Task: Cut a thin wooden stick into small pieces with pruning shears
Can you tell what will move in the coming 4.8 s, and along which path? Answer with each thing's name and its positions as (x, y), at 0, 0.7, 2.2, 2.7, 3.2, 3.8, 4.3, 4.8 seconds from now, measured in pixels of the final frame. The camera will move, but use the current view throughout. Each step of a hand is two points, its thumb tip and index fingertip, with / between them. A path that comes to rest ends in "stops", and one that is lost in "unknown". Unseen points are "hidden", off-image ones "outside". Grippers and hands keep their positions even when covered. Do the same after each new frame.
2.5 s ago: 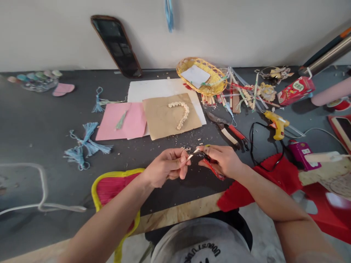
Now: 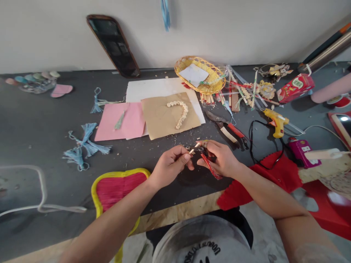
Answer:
left hand: (191, 153)/(188, 160) (194, 156)/(191, 163) (196, 158)/(190, 165) (195, 156)/(191, 160) (194, 157)/(191, 162) (195, 160)/(191, 165) (195, 162)/(191, 167) (194, 157)/(191, 161)

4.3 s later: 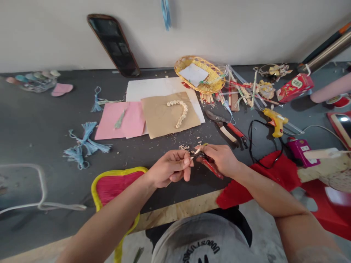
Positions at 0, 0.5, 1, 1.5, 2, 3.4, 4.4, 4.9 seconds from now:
thin wooden stick: (191, 158) (190, 154) (191, 157) (192, 158) (192, 154) (193, 157) (181, 157) (180, 160)
scissors with red and yellow handles: (207, 159) (206, 156) (207, 158) (208, 159) (205, 156) (206, 160) (222, 131) (243, 117)
left hand: (194, 160)/(190, 166) (193, 155)/(191, 160) (195, 159)/(191, 164) (195, 159)/(192, 166) (196, 157)/(191, 163) (196, 160)/(192, 168) (190, 149)/(185, 154) (191, 149)/(185, 154)
right hand: (199, 159)/(195, 149) (197, 157)/(196, 145) (202, 156)/(196, 148) (202, 157)/(194, 149) (197, 159)/(194, 145) (198, 162)/(194, 149) (216, 133)/(219, 117) (243, 120)/(247, 110)

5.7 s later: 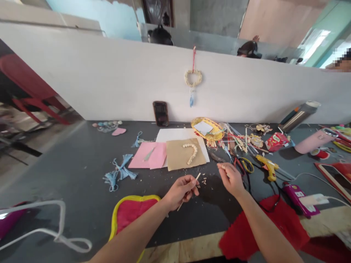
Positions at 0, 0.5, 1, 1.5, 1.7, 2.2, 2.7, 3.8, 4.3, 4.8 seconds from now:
thin wooden stick: (189, 191) (199, 193) (198, 184) (194, 182) (195, 180) (196, 179) (191, 180) (188, 174) stops
left hand: (198, 180)/(197, 185) (206, 193)/(204, 199) (194, 184)/(199, 180) (167, 157)/(170, 151) (175, 153)/(178, 145) (191, 170)/(197, 163) (196, 182)/(201, 182) (195, 179)/(199, 177) (197, 182)/(199, 180) (198, 181)/(200, 180)
right hand: (222, 170)/(218, 166) (206, 188)/(208, 194) (210, 182)/(210, 185) (210, 181)/(211, 184) (210, 179)/(211, 181) (210, 179)/(210, 181) (212, 180)/(208, 184) (209, 182)/(211, 191) (212, 183)/(212, 189) (214, 179)/(215, 186)

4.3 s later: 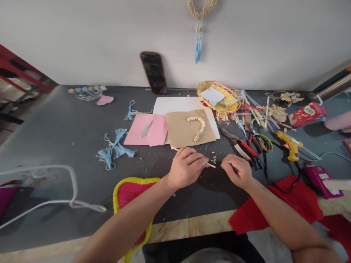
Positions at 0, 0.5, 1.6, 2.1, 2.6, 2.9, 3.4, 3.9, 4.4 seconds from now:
thin wooden stick: (194, 157) (195, 156) (196, 154) (190, 156) (193, 149) (188, 147) (190, 152) (191, 152) (192, 155)
pruning shears with red and white grips: (239, 145) (239, 145) (239, 145) (256, 143) (235, 137) (217, 145) (213, 147) (211, 146) (214, 149)
left hand: (206, 164)/(209, 161) (208, 162)/(209, 160) (210, 162)/(210, 158) (205, 160)/(206, 155) (200, 148)/(201, 138) (194, 146)/(196, 140) (198, 151)/(199, 155) (199, 151)/(198, 155) (201, 154)/(200, 159)
right hand: (224, 165)/(224, 171) (227, 161)/(228, 168) (244, 143)/(243, 144) (248, 142)/(247, 146) (230, 147)/(226, 134) (224, 157)/(217, 149) (222, 159)/(215, 151) (220, 157)/(215, 151) (220, 158)/(216, 141)

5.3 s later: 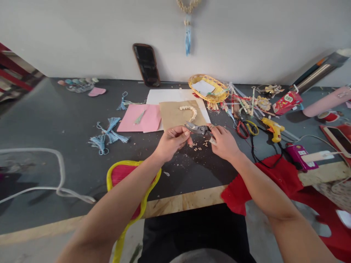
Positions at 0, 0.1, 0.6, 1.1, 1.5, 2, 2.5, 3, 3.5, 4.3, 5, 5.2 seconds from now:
thin wooden stick: (183, 134) (183, 134) (185, 135) (185, 134) (185, 134) (186, 134) (187, 139) (186, 136) (186, 133) (188, 140) stops
left hand: (193, 132)/(188, 138) (194, 132)/(189, 138) (195, 136)/(190, 141) (194, 133)/(189, 137) (192, 133)/(190, 137) (194, 133)/(188, 139) (195, 139)/(188, 143) (193, 135)/(189, 140) (193, 133)/(190, 139) (194, 141)/(190, 145) (193, 139)/(189, 143) (194, 138)/(190, 142)

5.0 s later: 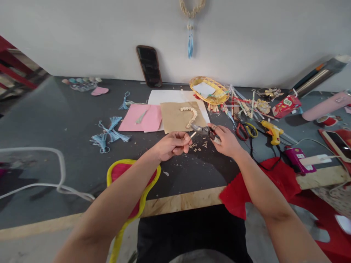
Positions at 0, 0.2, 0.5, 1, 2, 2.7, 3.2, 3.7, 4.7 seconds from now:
thin wooden stick: (188, 140) (188, 139) (188, 139) (187, 131) (186, 132) (188, 134) stops
left hand: (193, 140)/(189, 144) (194, 139)/(190, 143) (194, 138)/(189, 143) (188, 132)/(188, 136) (190, 133)/(189, 136) (194, 134)/(189, 138) (191, 133)/(190, 137) (193, 134)/(189, 138) (194, 135)/(189, 140)

